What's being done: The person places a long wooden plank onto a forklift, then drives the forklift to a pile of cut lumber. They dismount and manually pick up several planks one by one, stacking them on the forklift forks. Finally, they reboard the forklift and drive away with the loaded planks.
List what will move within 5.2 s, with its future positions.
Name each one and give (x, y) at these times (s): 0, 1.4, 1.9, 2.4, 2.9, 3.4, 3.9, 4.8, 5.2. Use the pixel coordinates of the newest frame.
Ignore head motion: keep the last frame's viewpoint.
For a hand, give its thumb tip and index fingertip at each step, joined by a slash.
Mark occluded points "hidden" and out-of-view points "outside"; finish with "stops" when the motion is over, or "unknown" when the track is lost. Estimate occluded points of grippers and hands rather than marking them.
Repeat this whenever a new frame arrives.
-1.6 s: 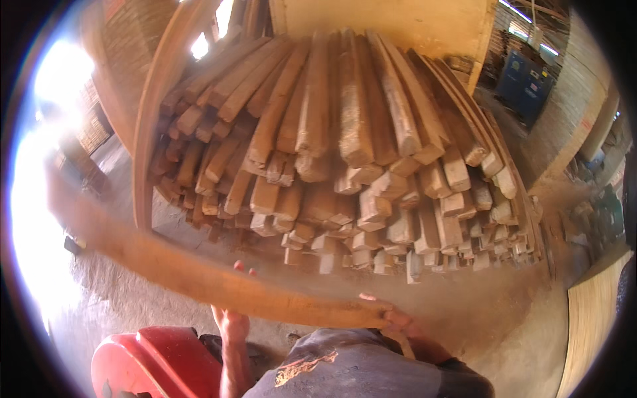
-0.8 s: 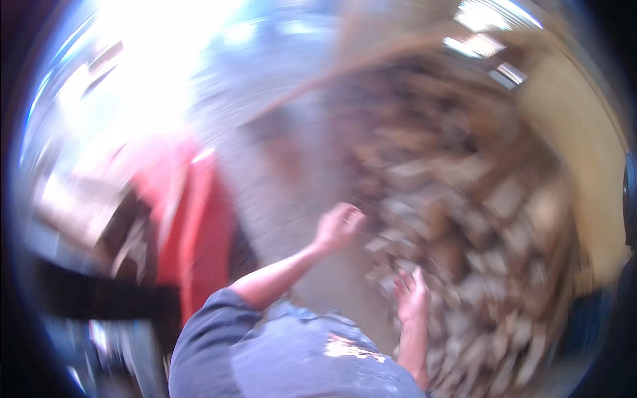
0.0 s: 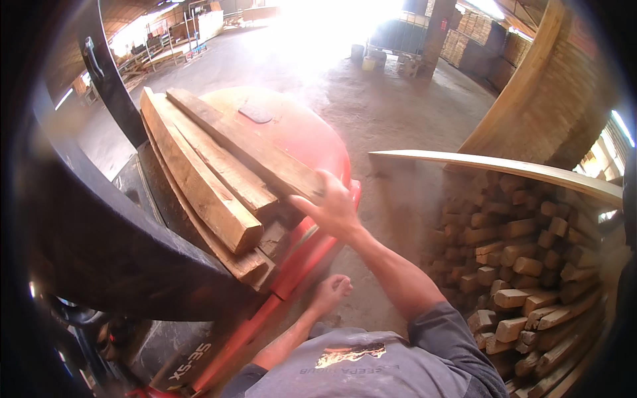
long wooden plank: (199, 176) (199, 176) (199, 176) (201, 161) (371, 246) (511, 314) hidden hidden hidden
long wooden plank: (223, 163) (223, 163) (223, 163) (223, 163) hidden hidden hidden (213, 166) (376, 232)
left hand: (347, 280)/(348, 281) (552, 352)/(560, 323) (346, 298)/(339, 292) (362, 279)/(361, 270) (271, 239)/(311, 208) (520, 292)/(531, 272) (584, 354)/(595, 315) (339, 293)/(339, 289) (268, 252)/(312, 219)
right hand: (296, 203)/(322, 173) (542, 377)/(536, 359) (280, 265)/(299, 216) (234, 224)/(269, 190) (543, 313)/(531, 288) outside/(417, 385) (534, 397)/(543, 358) (242, 219)/(272, 184) (496, 300)/(498, 248)

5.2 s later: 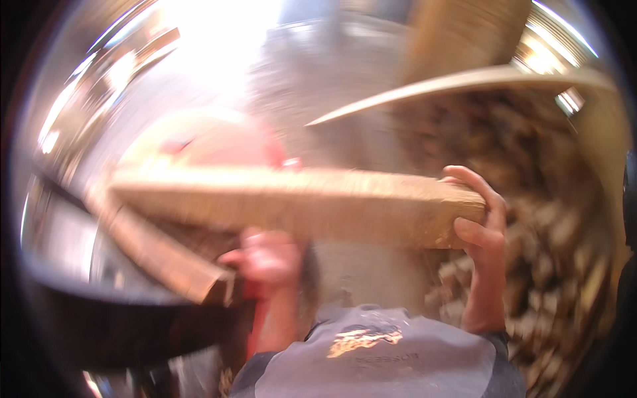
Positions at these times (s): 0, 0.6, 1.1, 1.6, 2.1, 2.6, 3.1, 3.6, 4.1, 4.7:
long wooden plank: (299, 205) (500, 195) (582, 194) stops
long wooden plank: (196, 200) (196, 200) (196, 200) (196, 200) (171, 200) (407, 257) (574, 283) (604, 279) hidden hidden
long wooden plank: hidden hidden hidden (191, 232) (191, 232) (191, 232) (191, 232) (191, 232) (191, 232) (242, 208)
left hand: (221, 264)/(250, 215) (573, 222)/(573, 194) (599, 194)/(585, 185) (334, 276)/(331, 281) (315, 253)/(320, 255) (256, 204)/(294, 182) (587, 237)/(589, 228) (598, 234)/(600, 211) (351, 289)/(347, 286) (274, 254)/(301, 244)
right hand: (463, 230)/(447, 170) (426, 347)/(452, 321) (580, 252)/(563, 252) (355, 230)/(361, 216) (246, 199)/(249, 201) (511, 289)/(501, 275) (442, 387)/(452, 370) (566, 303)/(567, 308) (287, 258)/(290, 234) (370, 199)/(362, 199)

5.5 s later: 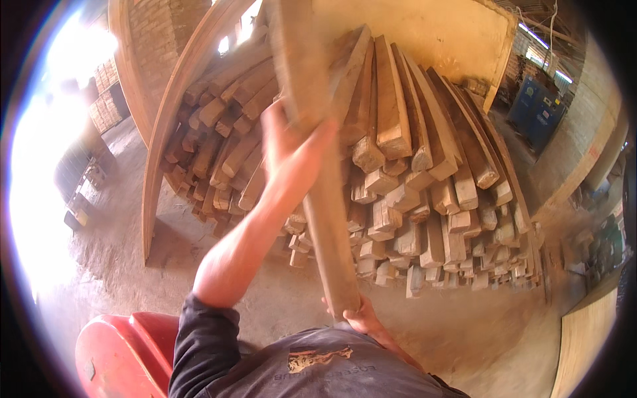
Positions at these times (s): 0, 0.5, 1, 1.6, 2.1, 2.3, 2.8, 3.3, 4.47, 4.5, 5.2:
long wooden plank: (317, 169) (339, 88) stops
long wooden plank: outside outside outside outside (178, 343) (170, 295) (418, 157) (374, 97) stops
long wooden plank: hidden hidden outside outside outside hidden hidden hidden (125, 371) (127, 365) (284, 200)
left hand: (329, 122)/(296, 103) (224, 219)/(214, 216) (240, 365)/(241, 367) (221, 358)/(222, 357) (154, 359)/(159, 334) (152, 320)/(160, 277) (446, 94)/(419, 89) (303, 255)/(301, 245) (162, 397)/(155, 372) (155, 397)/(148, 373) (288, 213)/(285, 192)
right hand: (341, 315)/(337, 289) (336, 224)/(328, 232) (169, 387)/(158, 374) (138, 388)/(118, 374) (304, 297)/(277, 270) (346, 316)/(333, 285) (382, 307)/(384, 295) (394, 268)/(405, 281) (155, 291)/(161, 294) (170, 274)/(175, 279) (426, 334)/(416, 305)

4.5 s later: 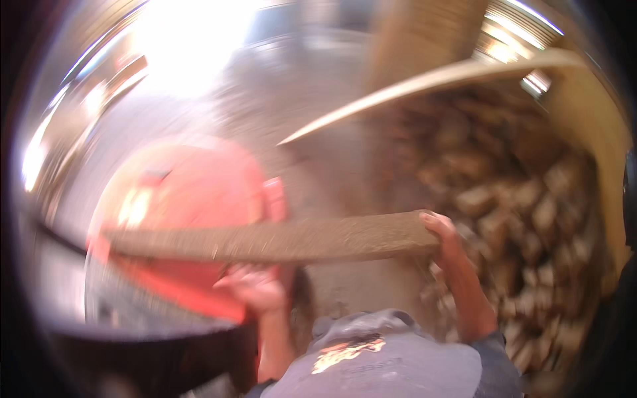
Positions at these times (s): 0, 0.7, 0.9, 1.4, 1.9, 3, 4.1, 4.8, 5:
long wooden plank: (274, 242) (535, 248) (577, 292) (591, 303) hidden hidden hidden hidden hidden
left hand: (233, 276)/(252, 249) (547, 263)/(545, 246) (603, 279)/(599, 264) (483, 316)/(484, 306) (391, 370)/(377, 362) unknown
right hand: (421, 213)/(407, 216) (478, 395)/(486, 372) outside/(499, 388) (529, 322)/(539, 319) (407, 359)/(400, 351) unknown

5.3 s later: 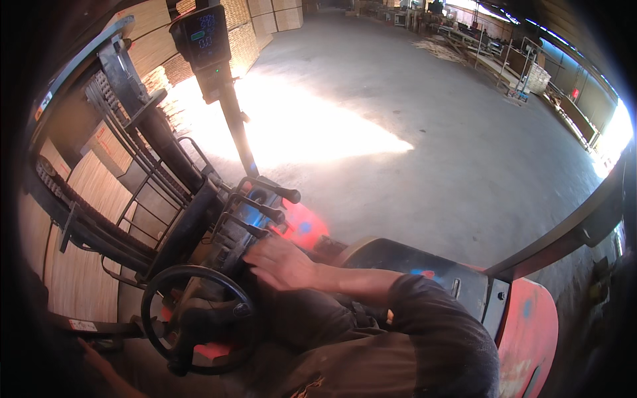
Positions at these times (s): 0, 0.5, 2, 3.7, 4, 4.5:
red forklift: (254, 274) (254, 274) (225, 285) (233, 277) (229, 281) (241, 302)
black steering wheel: (199, 320) (199, 320) (202, 312) (205, 307) (206, 311) (186, 294)
left hand: (82, 336)/(85, 339) (176, 379)/(179, 360) (152, 337)/(162, 335) (139, 305)/(155, 309) (184, 254)/(189, 258) (164, 314)/(168, 315)
right hand: (257, 274)/(250, 258) (272, 240)/(269, 230) (258, 213)/(267, 207) (265, 214)/(274, 212) (264, 215)/(276, 210) (260, 201)/(266, 195)

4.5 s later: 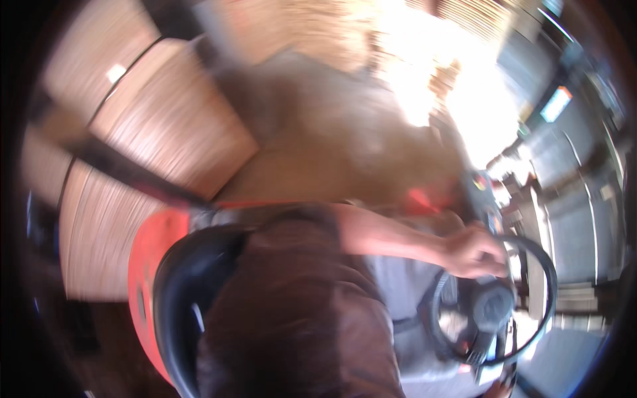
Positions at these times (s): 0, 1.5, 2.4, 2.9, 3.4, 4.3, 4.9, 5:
red forklift: (428, 269) (572, 186) (570, 161) (567, 155) (569, 157) (563, 162) (540, 141) (539, 139)
black steering wheel: (493, 301) (565, 202) (556, 168) (557, 164) (553, 164) (548, 178) (566, 186) (566, 183)
left hand: (495, 273)/(489, 269) (612, 196)/(612, 195) (584, 167)/(582, 165) (587, 152)/(584, 151) (585, 158)/(582, 158) (554, 148)/(551, 149) (594, 155)/(591, 156) (592, 151)/(590, 152)
right hand: (501, 379)/(500, 382) (584, 266)/(581, 275) (578, 209)/(578, 215) (577, 201)/(577, 206) (577, 199)/(576, 204) (578, 204)/(577, 206) (579, 214)/(579, 221) (579, 218)/(579, 225)

